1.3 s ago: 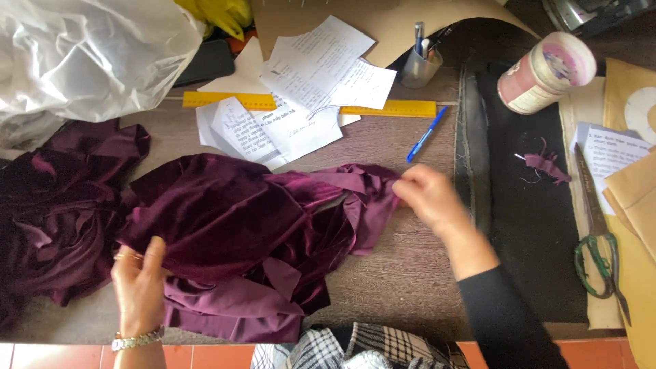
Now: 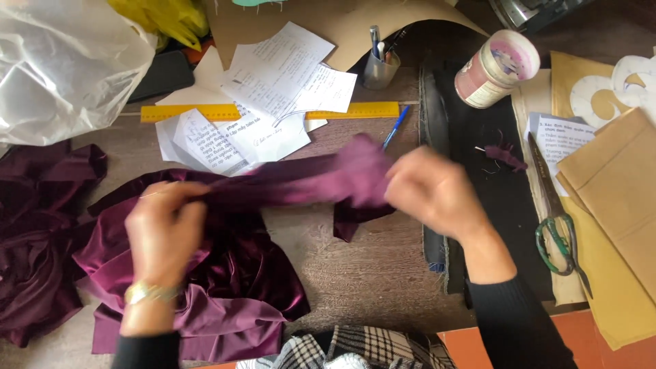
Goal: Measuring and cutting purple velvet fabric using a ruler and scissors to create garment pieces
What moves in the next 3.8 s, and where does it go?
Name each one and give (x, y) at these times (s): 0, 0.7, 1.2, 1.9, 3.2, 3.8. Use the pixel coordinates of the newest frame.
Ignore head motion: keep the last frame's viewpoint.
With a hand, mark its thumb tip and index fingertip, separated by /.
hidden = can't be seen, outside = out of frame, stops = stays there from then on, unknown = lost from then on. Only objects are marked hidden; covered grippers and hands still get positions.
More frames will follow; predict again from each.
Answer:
purple velvet garment piece: (241, 220) (217, 224) (220, 216) (233, 245) (238, 256) (221, 251)
left hand: (196, 208)/(206, 195) (157, 257)/(155, 234) (163, 254)/(163, 254) (197, 280)/(194, 265) (235, 250)/(238, 248) (220, 250)/(219, 247)
right hand: (388, 189)/(389, 186) (360, 196)/(364, 188) (417, 179)/(424, 179) (380, 197)/(380, 199) (465, 187)/(468, 178) (371, 188)/(363, 180)

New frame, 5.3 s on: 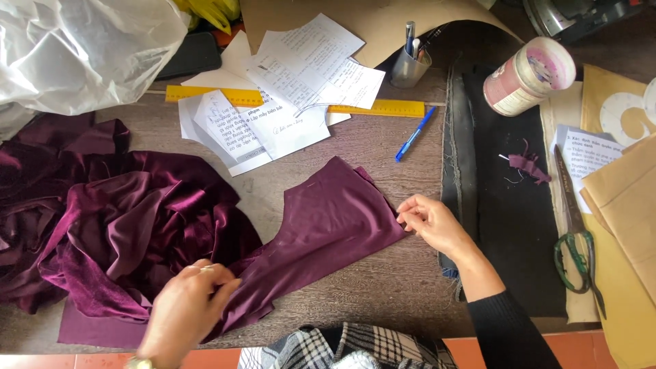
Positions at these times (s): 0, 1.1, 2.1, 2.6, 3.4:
left hand: (238, 283)/(230, 288) (320, 243)/(318, 233) (277, 257)/(267, 247) (299, 237)/(291, 237) (295, 238)/(290, 234)
right hand: (402, 215)/(398, 216) (392, 224)/(396, 221) (365, 188)/(359, 185) (378, 180)/(376, 168) (412, 210)/(412, 206)

